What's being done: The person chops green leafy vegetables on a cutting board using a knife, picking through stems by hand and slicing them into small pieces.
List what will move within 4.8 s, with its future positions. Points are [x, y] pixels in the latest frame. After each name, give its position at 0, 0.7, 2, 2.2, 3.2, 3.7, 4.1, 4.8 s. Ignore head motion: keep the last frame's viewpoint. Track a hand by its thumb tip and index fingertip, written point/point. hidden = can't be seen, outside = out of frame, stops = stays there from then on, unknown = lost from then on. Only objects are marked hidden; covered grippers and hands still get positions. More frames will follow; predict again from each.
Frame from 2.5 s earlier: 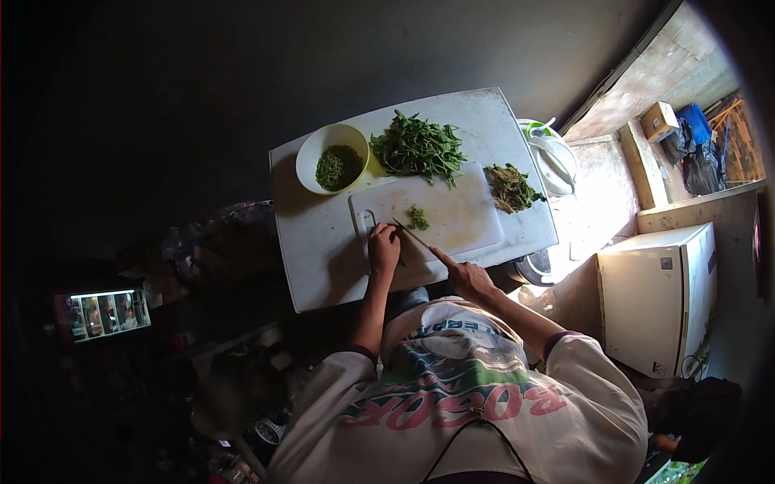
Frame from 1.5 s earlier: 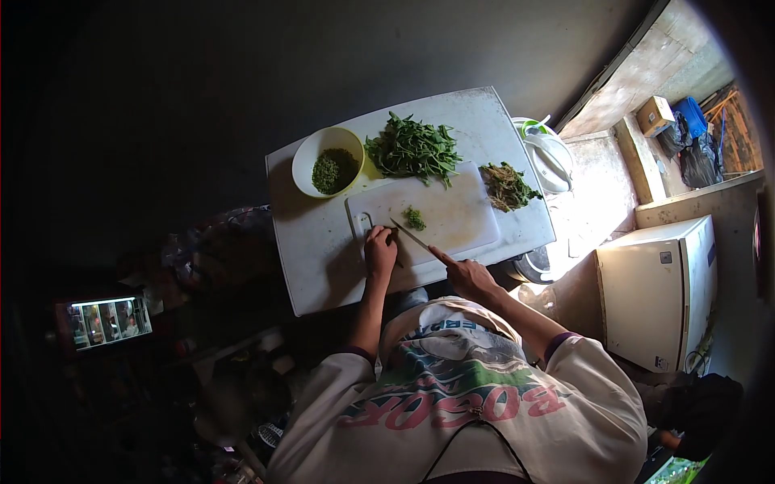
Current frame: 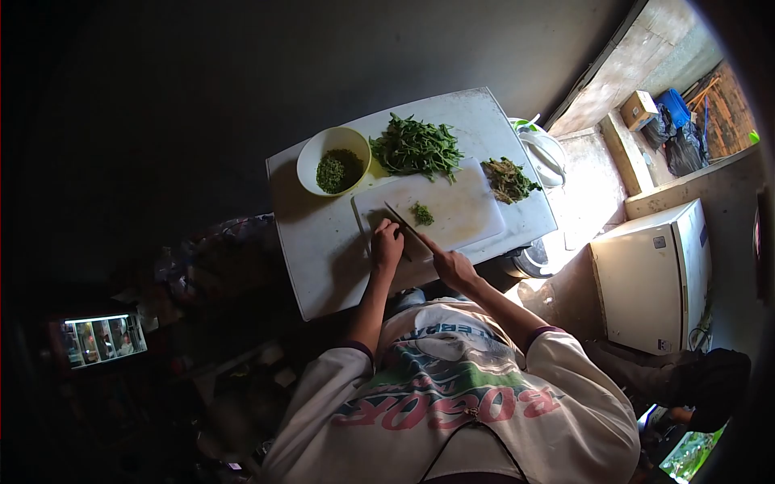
kitchen knife with wooden handle: [413, 230] [434, 238] [442, 229] [440, 235] [442, 230] [430, 234] [422, 227] [436, 232]
right hand: [436, 259]/[424, 231] [457, 268]/[447, 240] [472, 262]/[454, 232] [473, 265]/[451, 236] [473, 260]/[457, 232] [463, 263]/[443, 236] [454, 253]/[435, 228] [469, 260]/[448, 232]

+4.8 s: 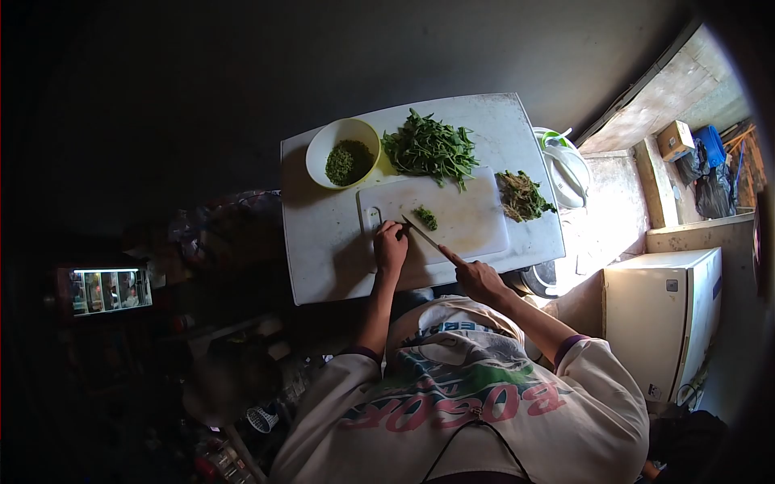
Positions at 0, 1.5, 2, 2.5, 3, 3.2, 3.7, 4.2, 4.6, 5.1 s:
kitchen knife with wooden handle: [432, 242] [413, 228] [437, 240] [432, 245] [421, 236] [436, 240] [431, 245] [424, 238] [438, 243] [423, 239]
right hand: [461, 276]/[444, 243] [442, 258]/[425, 229] [463, 275]/[449, 243] [459, 276]/[442, 247] [451, 267]/[435, 238] [462, 277]/[448, 245] [460, 276]/[442, 247] [455, 268]/[438, 239] [466, 276]/[452, 245] [452, 271]/[436, 242]

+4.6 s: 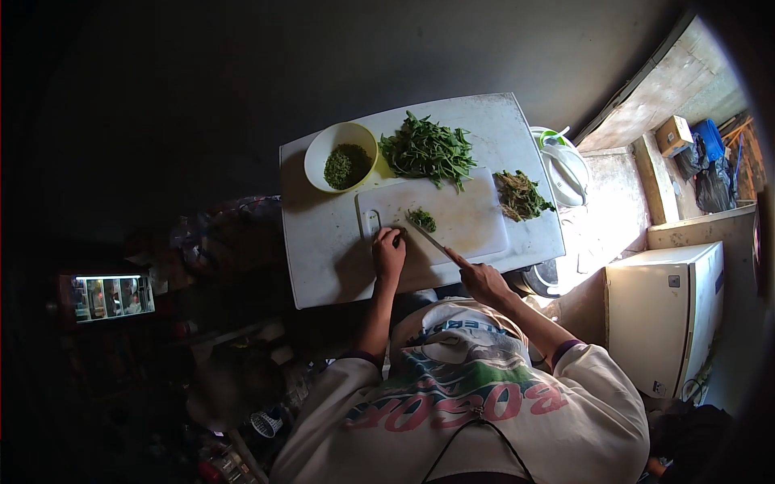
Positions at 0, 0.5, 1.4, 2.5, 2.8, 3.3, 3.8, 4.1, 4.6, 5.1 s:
kitchen knife with wooden handle: [437, 244] [421, 240] [430, 246] [438, 244] [430, 244] [408, 229] [433, 237] [427, 246] [409, 231] [435, 241]
right hand: [465, 277]/[450, 246] [452, 272]/[435, 244] [460, 276]/[443, 245] [464, 278]/[449, 244] [463, 279]/[444, 245] [438, 258]/[422, 231] [462, 268]/[446, 239] [461, 279]/[438, 247] [440, 261]/[421, 234] [464, 276]/[448, 243]

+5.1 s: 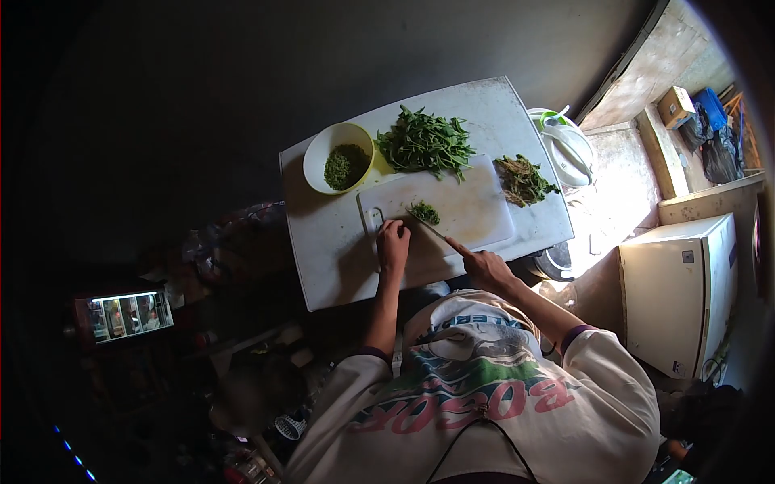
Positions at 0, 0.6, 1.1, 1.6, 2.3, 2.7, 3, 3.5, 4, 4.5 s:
kitchen knife with wooden handle: [438, 234] [414, 227] [440, 238] [433, 240] [439, 237] [435, 242] [413, 231] [438, 236] [422, 237] [425, 239]
right hand: [470, 267]/[451, 235] [449, 255]/[429, 228] [470, 271]/[450, 241] [468, 271]/[445, 242] [468, 276]/[451, 241] [471, 274]/[447, 244] [450, 256]/[428, 231] [471, 269]/[451, 238] [457, 267]/[438, 238] [460, 264]/[439, 238]

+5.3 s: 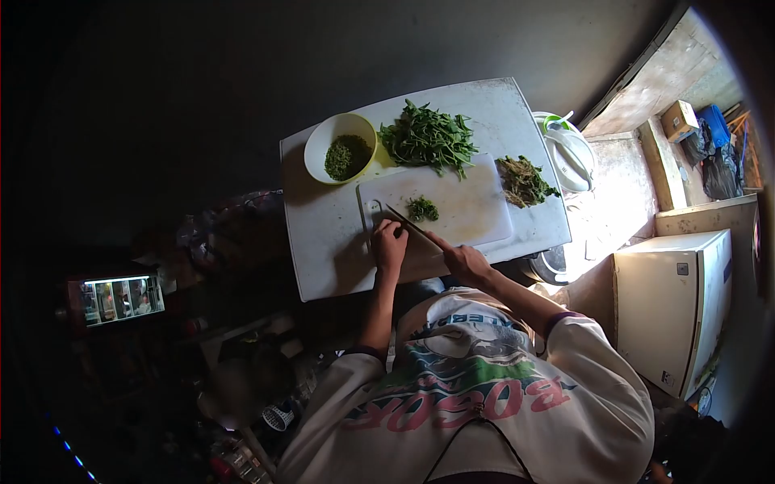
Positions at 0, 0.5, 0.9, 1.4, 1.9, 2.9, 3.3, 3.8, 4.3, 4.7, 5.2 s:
kitchen knife with wooden handle: [418, 229] [431, 236] [436, 235] [411, 224] [440, 232] [430, 234] [433, 236] [409, 224] [434, 236] [431, 240] [411, 227]
right hand: [451, 258]/[433, 231] [462, 269]/[445, 238] [471, 267]/[450, 235] [443, 252]/[426, 227] [465, 269]/[451, 232] [463, 264]/[444, 235] [466, 267]/[446, 237] [440, 250]/[422, 222] [464, 271]/[447, 237] [464, 272]/[442, 241] [443, 255]/[425, 228]

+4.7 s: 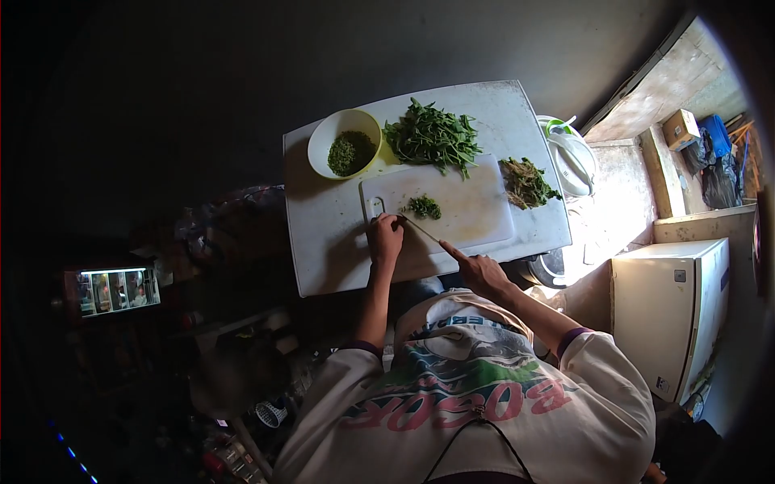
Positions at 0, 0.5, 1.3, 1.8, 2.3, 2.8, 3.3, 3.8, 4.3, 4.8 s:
kitchen knife with wooden handle: [434, 238] [414, 224] [428, 236] [418, 226] [434, 235] [415, 226] [439, 230] [428, 235] [420, 227] [433, 236]
right hand: [466, 271]/[445, 239] [445, 253]/[428, 225] [458, 271]/[440, 239] [447, 257]/[431, 229] [466, 269]/[448, 236] [447, 255]/[429, 226] [464, 268]/[451, 230] [458, 268]/[442, 238] [451, 257]/[434, 229] [467, 267]/[448, 234]

